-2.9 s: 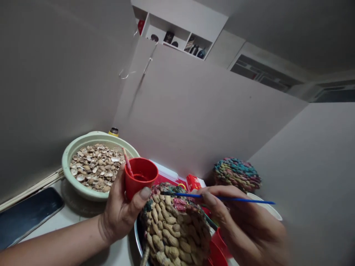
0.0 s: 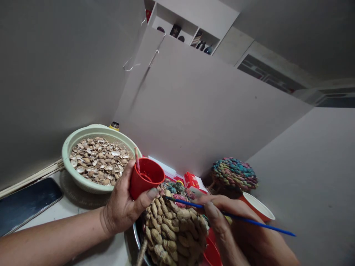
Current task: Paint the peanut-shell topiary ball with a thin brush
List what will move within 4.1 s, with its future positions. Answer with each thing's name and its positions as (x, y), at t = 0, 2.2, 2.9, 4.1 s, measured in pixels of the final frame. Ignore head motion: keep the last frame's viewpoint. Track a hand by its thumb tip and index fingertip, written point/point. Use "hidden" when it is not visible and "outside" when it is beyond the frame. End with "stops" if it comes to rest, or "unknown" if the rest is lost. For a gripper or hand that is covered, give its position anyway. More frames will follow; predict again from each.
thin blue paintbrush: (229, 216) hidden (210, 225) (246, 229)
red paint cup with stirring stick: (146, 177) (158, 197) (159, 206) (149, 181)
left hand: (157, 188)/(149, 167) (159, 208)/(158, 176) (157, 221)/(158, 184) (157, 191)/(143, 172)

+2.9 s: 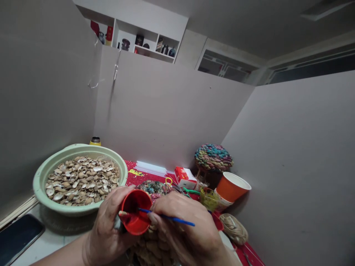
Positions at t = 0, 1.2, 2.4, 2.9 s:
thin blue paintbrush: (166, 217) (192, 212) (176, 205) (181, 211)
red paint cup with stirring stick: (136, 212) (127, 190) stops
left hand: (138, 227)/(130, 192) (134, 198)/(122, 183) (134, 200)/(123, 186) (134, 197)/(124, 183)
right hand: (157, 214)/(152, 223) (178, 206)/(172, 211) (167, 202)/(160, 206) (171, 209)/(164, 213)

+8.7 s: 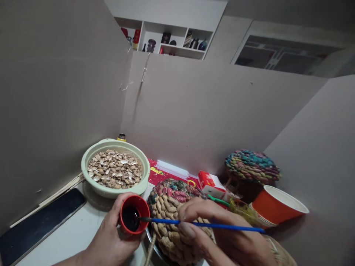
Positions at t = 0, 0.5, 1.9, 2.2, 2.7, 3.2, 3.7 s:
thin blue paintbrush: (202, 225) (172, 224) (216, 201) (202, 206) (213, 218) (205, 219) (199, 215)
red cup of dark paint: (134, 216) (138, 222) (134, 214) stops
left hand: (140, 227)/(137, 199) (144, 239)/(140, 201) (145, 226)/(139, 195) stops
right hand: (181, 217)/(178, 224) (162, 224)/(158, 231) (195, 200)/(193, 201) (188, 205)/(183, 207) (193, 210)/(186, 214) (187, 211)/(182, 218) (185, 209)/(178, 213)

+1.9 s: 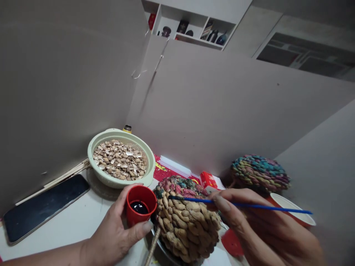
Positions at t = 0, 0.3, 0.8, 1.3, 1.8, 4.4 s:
thin blue paintbrush: (240, 205) (222, 208) (236, 222) (225, 222) (217, 216) (184, 240)
red cup of dark paint: (140, 206) (140, 206) (141, 207) (141, 207) (142, 208) (146, 222)
left hand: (153, 220)/(145, 187) (152, 219)/(145, 189) (151, 218)/(145, 191) (151, 218)/(145, 191) (151, 220)/(145, 191) (147, 234)/(147, 200)
right hand: (214, 201)/(210, 201) (204, 204)/(199, 205) (210, 211)/(204, 214) (203, 210)/(198, 217) (199, 207)/(193, 212) (169, 230)/(164, 237)

